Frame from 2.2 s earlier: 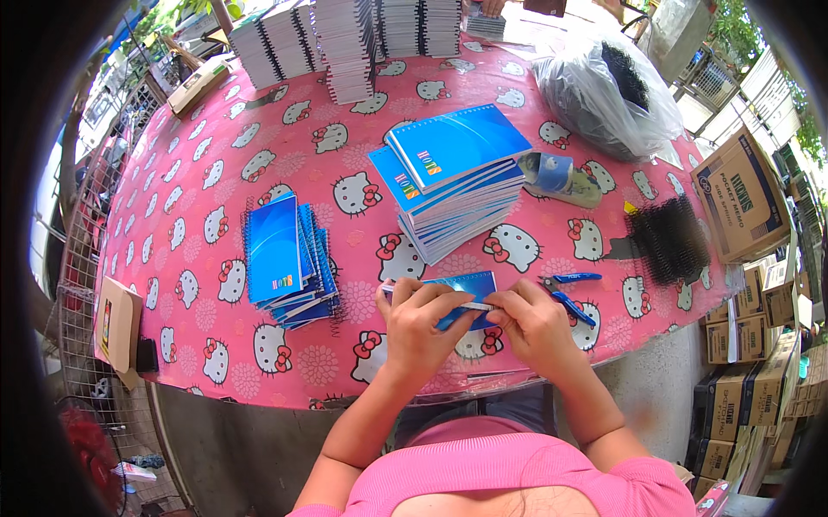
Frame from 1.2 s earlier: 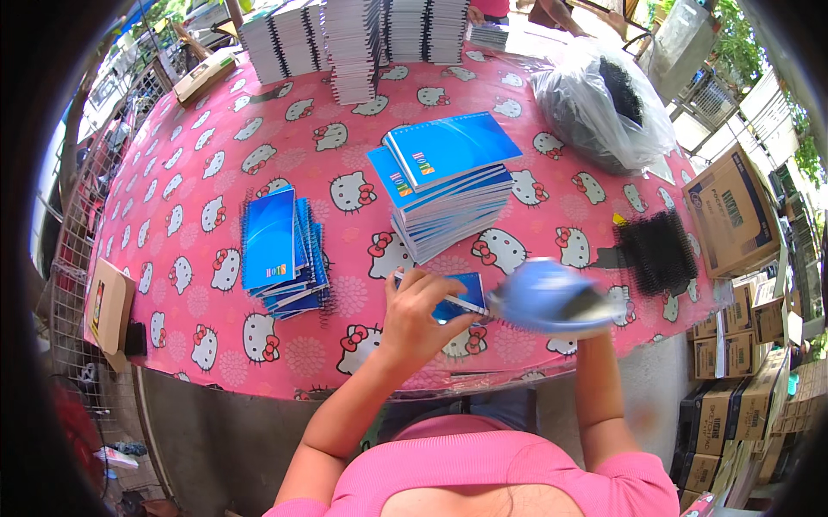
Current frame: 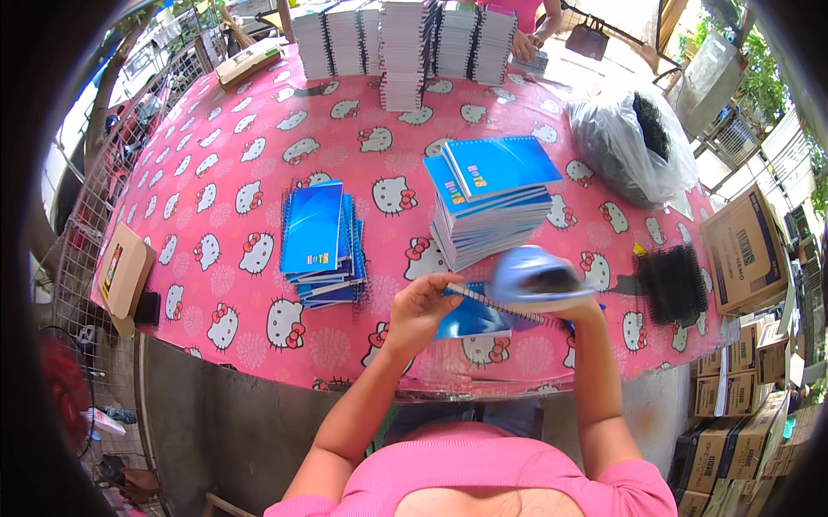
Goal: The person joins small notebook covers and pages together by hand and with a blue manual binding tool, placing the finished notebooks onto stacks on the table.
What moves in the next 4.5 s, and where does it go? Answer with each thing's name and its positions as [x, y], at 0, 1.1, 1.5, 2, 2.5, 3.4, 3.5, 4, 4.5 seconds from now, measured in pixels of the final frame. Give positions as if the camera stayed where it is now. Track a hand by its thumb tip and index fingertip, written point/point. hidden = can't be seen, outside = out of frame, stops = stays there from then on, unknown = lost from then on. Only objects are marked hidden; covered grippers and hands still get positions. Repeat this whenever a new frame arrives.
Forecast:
blue slide sandal: [541, 280] [568, 260] stops
blue-handled cutting pliers: [569, 326] [565, 318] [508, 368] [514, 365] [510, 379] [577, 337] stops
small blue notebook: [481, 309] [454, 309] [458, 306] [462, 307] [461, 312] [321, 224] stops
small blue notebook: [463, 326] [463, 326] [463, 326] [463, 326] [463, 326] [495, 307] [486, 303] [469, 305] [478, 307]
black spiral binding coil: [502, 308] [482, 309] [478, 310] [481, 313] [487, 314] [290, 228] stops
left hand: [457, 298]/[457, 276] [461, 349]/[456, 339] [467, 343]/[460, 333] [469, 343]/[469, 334] [472, 344]/[473, 335] [385, 256]/[357, 198] [429, 303]/[417, 254] [473, 315]/[475, 307] [486, 317]/[487, 304]
right hand: [519, 289]/[516, 262] [557, 338]/[570, 310] [493, 380]/[501, 343] [497, 381]/[506, 346] [509, 367]/[488, 372] [511, 312]/[529, 301] [499, 317]/[519, 303] [552, 302]/[564, 297] [635, 277]/[638, 275]

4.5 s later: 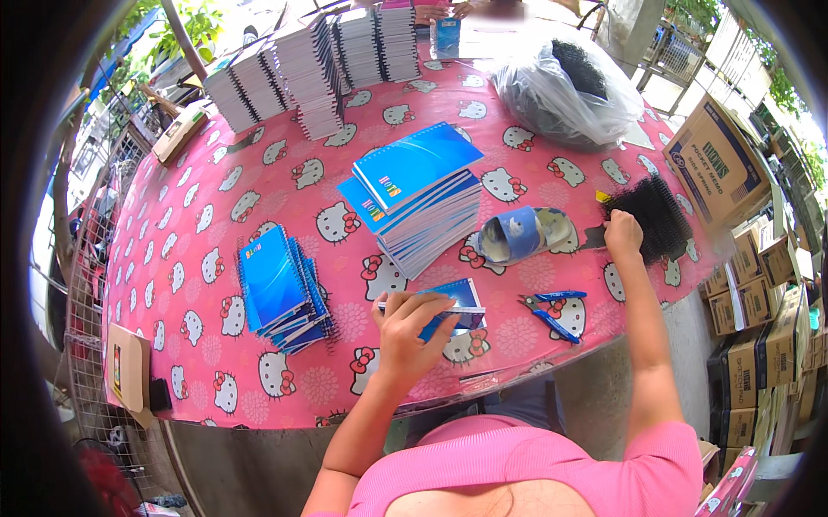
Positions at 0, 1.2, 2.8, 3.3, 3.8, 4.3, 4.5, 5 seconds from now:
blue slide sandal: [525, 234] [525, 234] [476, 284] [499, 269] [536, 211] stops
blue-handled cutting pliers: [549, 310] [549, 310] [549, 310] [549, 310] [549, 310] [483, 365] [468, 372] [529, 302]
small blue notebook: [437, 311] [441, 318] [439, 313] [454, 318] [450, 318] [423, 318] [425, 318] [282, 288]
black spiral binding coil: hidden [495, 318] [496, 324] [480, 318] [454, 310] [442, 322] [446, 322] [241, 268]
left hand: [454, 317]/[451, 304] [462, 325]/[456, 314] [445, 321]/[421, 292] [414, 314]/[407, 292] [425, 326]/[411, 310] [443, 359]/[428, 354] [443, 360]/[432, 355] [253, 323]/[254, 339]
right hand: [609, 226]/[612, 222] [482, 321]/[485, 303] [497, 296]/[486, 265] [473, 295]/[460, 254] [551, 251]/[567, 217] [488, 377]/[492, 341] [469, 385]/[473, 349] [529, 313]/[540, 290]

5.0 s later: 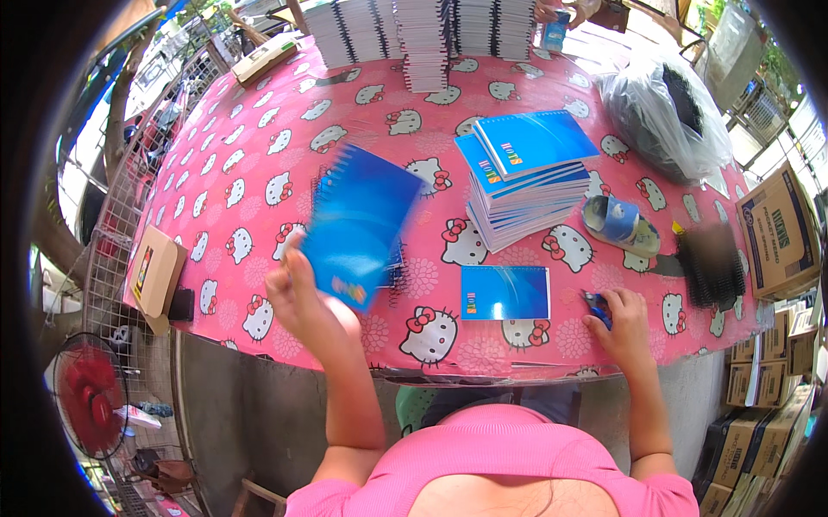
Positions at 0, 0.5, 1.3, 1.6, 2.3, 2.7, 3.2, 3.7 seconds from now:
small blue notebook: [358, 226] [347, 213] stops
small blue notebook: [505, 293] [503, 296] [500, 310] stops
black spiral binding coil: [323, 194] [318, 215] stops
black spiral binding coil: hidden hidden hidden hidden hidden [572, 325] [566, 326] [545, 322]
left hand: [318, 255]/[314, 271] [363, 283]/[326, 263] [479, 318]/[482, 287] [479, 321]/[478, 285] [509, 311]/[511, 302] [517, 325]/[512, 312] stops
right hand: [588, 318]/[603, 299] [528, 302]/[528, 265] [518, 330]/[534, 313] [505, 323]/[522, 312] [686, 259]/[692, 254] [562, 336]/[562, 309] [552, 336]/[553, 319] [531, 328]/[539, 313]

